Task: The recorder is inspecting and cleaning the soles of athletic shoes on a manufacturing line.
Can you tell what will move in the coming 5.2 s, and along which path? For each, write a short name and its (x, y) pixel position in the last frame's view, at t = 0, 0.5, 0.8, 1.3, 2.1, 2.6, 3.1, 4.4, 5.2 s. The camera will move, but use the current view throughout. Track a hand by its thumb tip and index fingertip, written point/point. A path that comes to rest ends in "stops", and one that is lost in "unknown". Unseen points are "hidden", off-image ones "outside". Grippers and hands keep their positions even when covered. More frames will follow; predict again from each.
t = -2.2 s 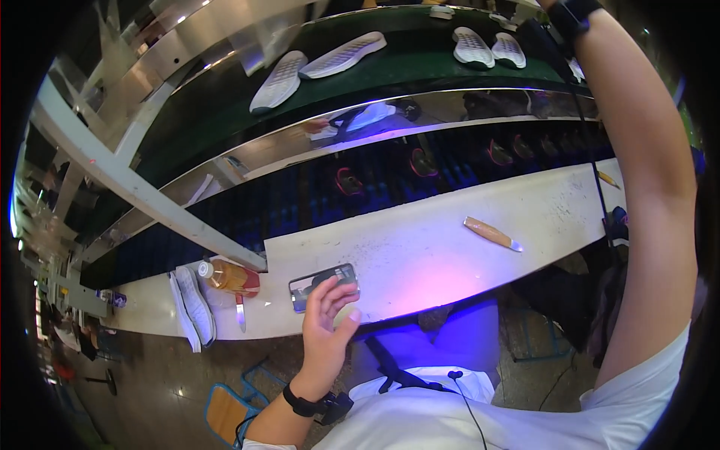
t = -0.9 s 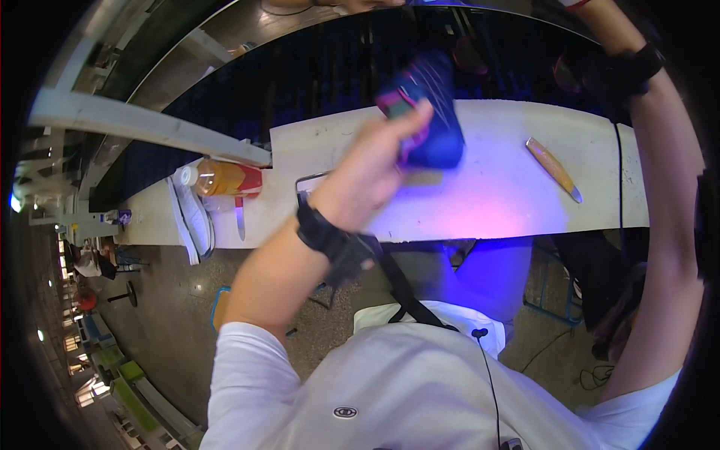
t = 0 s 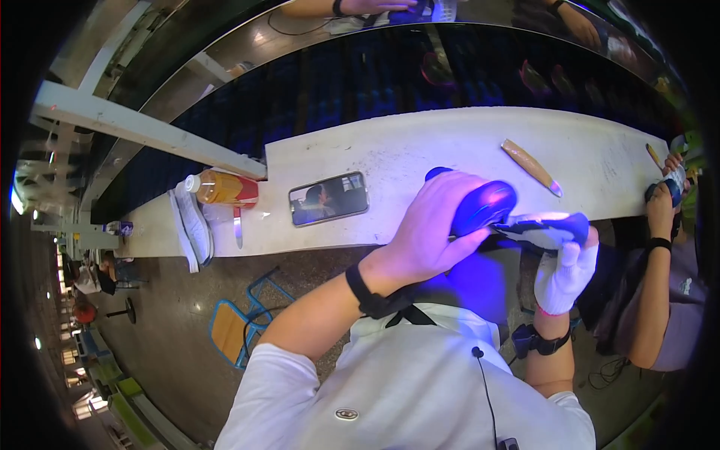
navy shoe upper with pink laces: (472, 202) (466, 226) (459, 243) (448, 238) (407, 241) (387, 243) (479, 229) (498, 221) (480, 217)
white and dark shoe sole: (540, 231) (474, 268) (464, 294) (448, 291) (393, 291) (399, 274) (491, 268) (508, 248) (521, 210)
left hand: (481, 233)/(479, 181) (449, 285)/(438, 263) (454, 319)/(425, 285) (443, 300)/(444, 258) (399, 304)/(393, 271) (383, 292)/(356, 238) (459, 287)/(477, 234) (475, 260)/(479, 235) (493, 257)/(480, 176)
right hand: (574, 251)/(568, 226) (474, 277)/(495, 263) (454, 308)/(487, 286) (435, 309)/(470, 285) (415, 291)/(440, 268) (412, 265)/(420, 259) (488, 317)/(516, 232) (524, 252)/(527, 227) (533, 251)/(494, 168)

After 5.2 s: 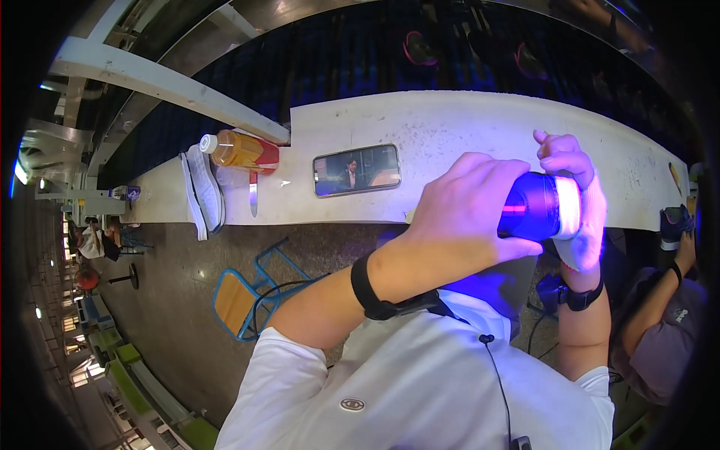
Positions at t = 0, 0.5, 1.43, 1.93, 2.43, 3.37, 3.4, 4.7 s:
navy shoe upper with pink laces: (526, 207) (468, 167) (504, 231) (616, 53) hidden hidden hidden hidden
white and dark shoe sole: (566, 207) (494, 151) (516, 274) (571, 124) hidden hidden hidden hidden
navy shoe upper with pink laces: (420, 47) (420, 47) (420, 47) (420, 47) (420, 47) (392, 59) (397, 59) (502, 188)
left hand: (530, 251)/(528, 165) (475, 198)/(454, 151) (479, 287)/(519, 205) (463, 283)/(433, 187) (405, 224)/(388, 172) (403, 51)/(399, 58) (404, 48)/(405, 57) (519, 224)/(517, 173)
right hand: (578, 250)/(543, 159) (503, 114)/(484, 111) (501, 284)/(527, 214) (612, 154)/(628, 115) unknown

